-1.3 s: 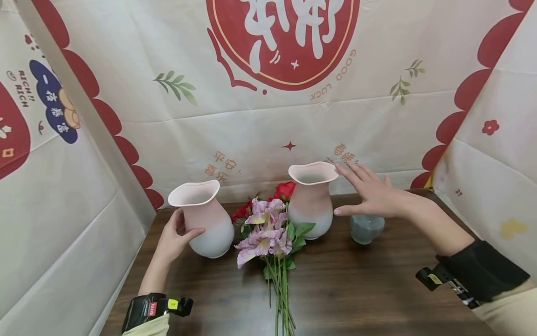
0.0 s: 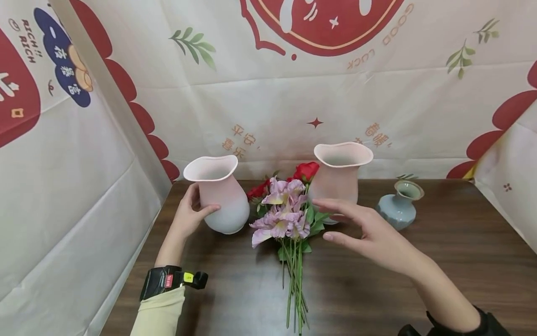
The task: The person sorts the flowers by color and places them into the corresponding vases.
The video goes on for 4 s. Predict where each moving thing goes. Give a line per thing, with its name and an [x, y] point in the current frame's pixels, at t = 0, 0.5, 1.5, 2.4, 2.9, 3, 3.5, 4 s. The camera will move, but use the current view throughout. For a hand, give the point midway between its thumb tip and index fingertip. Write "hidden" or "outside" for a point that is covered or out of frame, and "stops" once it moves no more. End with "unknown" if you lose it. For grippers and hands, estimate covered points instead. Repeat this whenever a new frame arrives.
pink-purple artificial iris: [286, 224] [286, 224] [286, 224] [286, 223] [288, 222] [288, 221] [292, 217] [299, 214]
right hand: [328, 221] [318, 240] [309, 248] [305, 252] [303, 251] [303, 251] [304, 249] [313, 246]

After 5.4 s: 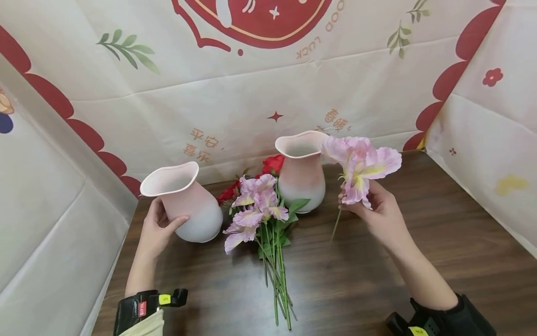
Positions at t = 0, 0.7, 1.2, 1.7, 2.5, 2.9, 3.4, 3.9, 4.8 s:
pink-purple artificial iris: hidden [410, 118] [426, 101] [438, 95] [433, 101] [420, 106] [404, 113] [400, 117] [383, 142]

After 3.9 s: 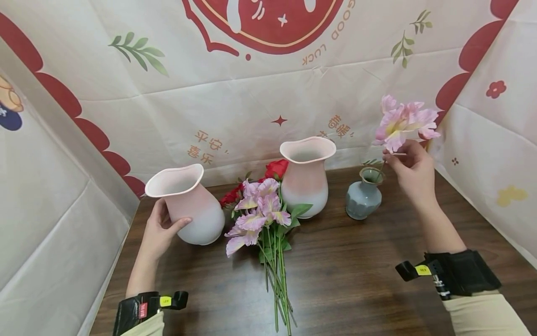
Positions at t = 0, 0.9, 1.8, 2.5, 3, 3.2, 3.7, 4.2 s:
pink-purple artificial iris: [404, 124] [387, 149] [368, 151] stops
right hand: [397, 151] [394, 164] [399, 180] [364, 199] [323, 221] [313, 227] [299, 241] [290, 251]

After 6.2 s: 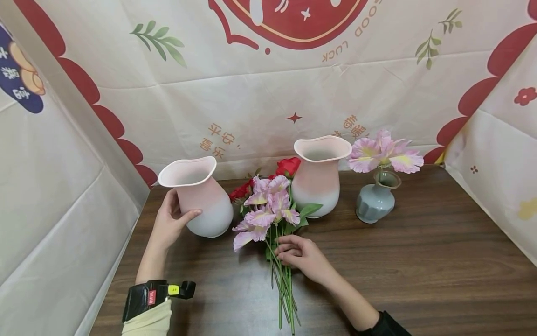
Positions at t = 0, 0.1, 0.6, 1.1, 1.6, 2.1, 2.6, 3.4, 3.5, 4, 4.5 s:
pink-purple artificial iris: [279, 206] [279, 206] [278, 205] [278, 204] [277, 204] [281, 204] [294, 204] [342, 182] [346, 180] [366, 178] [402, 166]
right hand: [285, 248] [286, 248] [285, 248] [287, 249] [289, 248] [296, 246] [303, 244] [337, 224] [340, 223] [357, 214] [380, 201]

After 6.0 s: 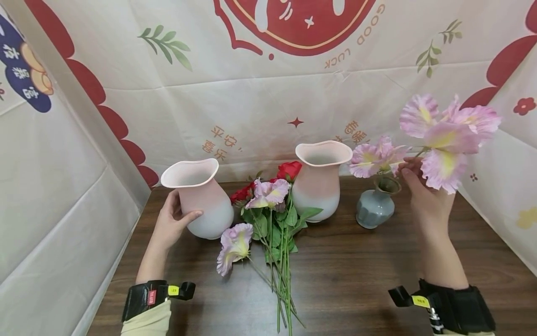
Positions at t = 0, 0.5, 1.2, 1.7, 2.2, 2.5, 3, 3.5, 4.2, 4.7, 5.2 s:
pink-purple artificial iris: [446, 139] [424, 143] [390, 181] stops
right hand: [415, 163] [407, 166] [415, 178] [426, 176] [453, 170] [457, 168] [430, 172] [385, 191] [325, 219] [277, 252] [269, 269]

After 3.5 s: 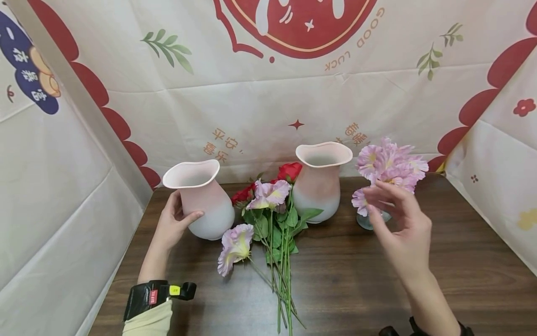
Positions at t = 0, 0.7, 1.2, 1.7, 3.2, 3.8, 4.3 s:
pink-purple artificial iris: [237, 246] [237, 246] [237, 246] [237, 246] [228, 255] [232, 245] hidden
right hand: [383, 196] [324, 222] [276, 254] [268, 269] [272, 278] [271, 267] unknown

